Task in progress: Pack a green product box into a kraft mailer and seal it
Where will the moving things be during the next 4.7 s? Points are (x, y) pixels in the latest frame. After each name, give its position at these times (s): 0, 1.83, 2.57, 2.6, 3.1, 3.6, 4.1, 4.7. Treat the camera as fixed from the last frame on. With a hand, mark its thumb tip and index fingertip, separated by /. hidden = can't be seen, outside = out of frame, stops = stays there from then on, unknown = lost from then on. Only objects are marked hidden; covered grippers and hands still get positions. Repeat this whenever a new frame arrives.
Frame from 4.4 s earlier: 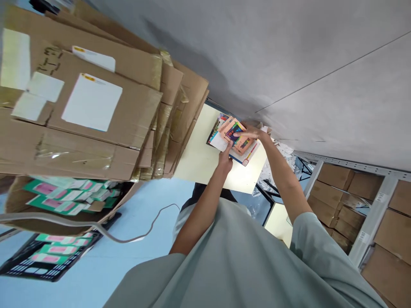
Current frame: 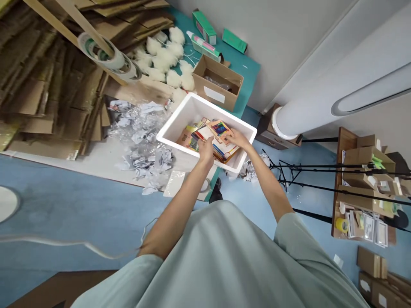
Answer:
stack of colorful booklets and packets: (217, 139) hidden hidden hidden (228, 151) (228, 151) hidden hidden
cardboard box of crumpled paper and plastic filler: (249, 169) (253, 165) (257, 172) (257, 173) (246, 206) (219, 284) outside outside
left hand: (212, 137)/(207, 134) (242, 182)/(239, 182) (244, 188)/(242, 188) (245, 189)/(242, 188) (248, 221)/(245, 218) outside outside unknown
right hand: (224, 134)/(226, 133) (258, 173)/(258, 172) (264, 181)/(263, 180) (265, 183)/(264, 182) unknown

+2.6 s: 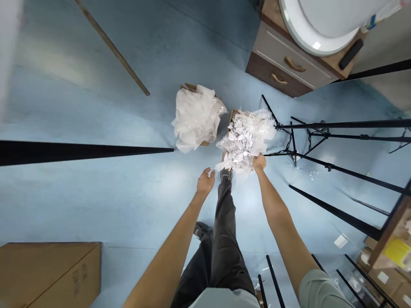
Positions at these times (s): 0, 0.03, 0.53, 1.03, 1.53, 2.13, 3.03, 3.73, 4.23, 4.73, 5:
cardboard box of crumpled paper and plastic filler: (246, 139) (246, 141) (205, 211) outside outside outside outside outside outside stops
left hand: (213, 171)/(211, 168) (213, 172)/(211, 169) (174, 276)/(182, 252) outside unknown

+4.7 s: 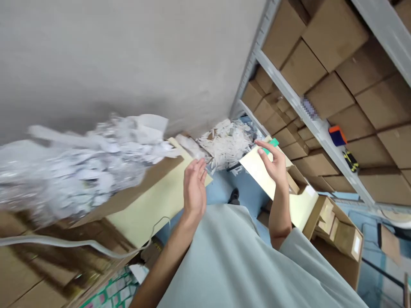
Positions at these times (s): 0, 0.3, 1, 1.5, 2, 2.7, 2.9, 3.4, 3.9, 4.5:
small kraft mailer box: (295, 181) (295, 181) (284, 177) (209, 183) (152, 203) (109, 223) (109, 223) (109, 223) (109, 223) (128, 216)
crumpled white paper wad: hidden hidden hidden hidden hidden hidden hidden outside (150, 199) (138, 207)
left hand: (196, 165)/(200, 160) (266, 163)/(262, 159) (273, 170)/(269, 163) (198, 195)/(196, 185) (156, 218)/(166, 212) (74, 201)/(71, 194) (49, 165)/(33, 154) outside (136, 209)/(144, 202) (125, 229)/(127, 224)
right hand: (261, 149)/(255, 143) (313, 177)/(309, 176) (300, 186)/(297, 189) (234, 173)/(233, 175) (176, 181)/(184, 183) (118, 189)/(120, 184) (121, 188)/(124, 184) (112, 193)/(121, 189) (111, 191)/(123, 186) (72, 173)/(79, 173)

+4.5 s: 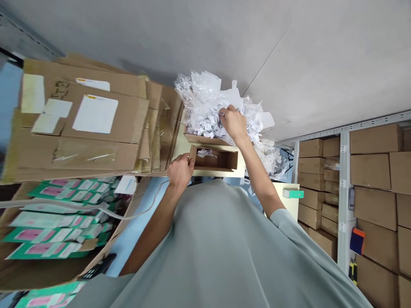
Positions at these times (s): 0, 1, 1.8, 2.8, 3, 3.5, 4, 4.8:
small kraft mailer box: (215, 158) (216, 161) (290, 221) (291, 227) (291, 227) (291, 227) (291, 227) (288, 225)
green product box: (293, 193) (293, 193) (293, 193) (295, 193) (294, 192) (314, 218) (295, 234) (289, 226)
crumpled white paper wad: (205, 153) (207, 155) (284, 209) (294, 217) (294, 217) hidden hidden hidden
crumpled white paper wad: (222, 115) (223, 159) (279, 219) (283, 228) (283, 228) (283, 228) hidden hidden
left hand: (191, 160)/(190, 156) (196, 163)/(193, 165) (278, 203)/(274, 202) (291, 200)/(291, 188) (289, 196)/(288, 189) (307, 217)/(310, 211) (292, 222)/(297, 226) (285, 216)/(289, 218)
right hand: (221, 114)/(219, 115) (236, 164)/(237, 164) (290, 236)/(282, 238) (302, 249)/(294, 250) (303, 248)/(295, 248) (322, 249)/(323, 248) (290, 246)/(296, 241) (285, 236)/(289, 231)

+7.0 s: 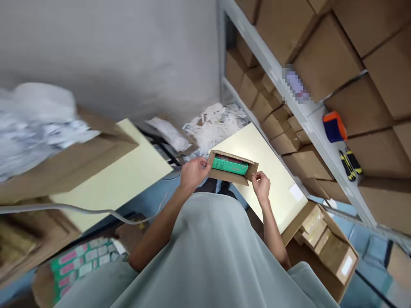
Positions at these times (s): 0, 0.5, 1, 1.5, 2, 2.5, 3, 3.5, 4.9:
small kraft mailer box: (232, 168) (119, 195) (67, 199) (23, 207) (23, 207) outside outside outside (214, 184)
green product box: (231, 166) (125, 195) (71, 200) (29, 208) (29, 208) (29, 208) (29, 208) (29, 208) (214, 182)
crumpled white paper wad: hidden hidden hidden outside outside (44, 211) (8, 224) (8, 224) (205, 177)
crumpled white paper wad: hidden hidden hidden hidden hidden hidden outside outside (224, 183)
left hand: (206, 164)/(206, 165) (77, 219)/(83, 218) (37, 221)/(50, 219) outside outside (46, 210)/(58, 205) outside outside (197, 175)/(197, 176)
right hand: (253, 173)/(253, 178) (161, 173)/(169, 175) (119, 172)/(123, 174) (67, 172)/(87, 172) (22, 175)/(54, 175) outside outside outside (239, 190)/(238, 194)

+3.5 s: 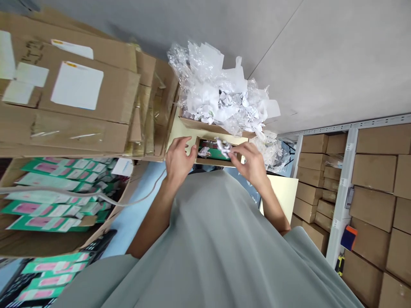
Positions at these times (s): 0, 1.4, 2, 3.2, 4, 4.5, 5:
small kraft mailer box: (215, 151) (286, 217) (294, 228) (290, 223) (307, 235) stops
green product box: (216, 154) (282, 213) (291, 226) hidden hidden (303, 229) hidden
orange and blue tape dispenser: (349, 238) (349, 238) (349, 238) (349, 238) (352, 234) (347, 232) (343, 245)
crumpled white paper wad: (204, 152) (276, 204) (287, 216) hidden hidden hidden hidden
crumpled white paper wad: (224, 149) (276, 214) (282, 225) hidden hidden hidden hidden
left hand: (194, 146)/(193, 137) (271, 197)/(268, 196) (286, 208)/(283, 206) (282, 208)/(279, 208) (351, 243)/(350, 243) (335, 233)/(334, 235) (331, 240)/(333, 238)
right hand: (229, 150)/(226, 150) (280, 226)/(276, 227) (282, 235)/(280, 235) (278, 228)/(277, 227) (345, 237)/(345, 234) (341, 234)/(342, 233) (335, 242)/(328, 236)

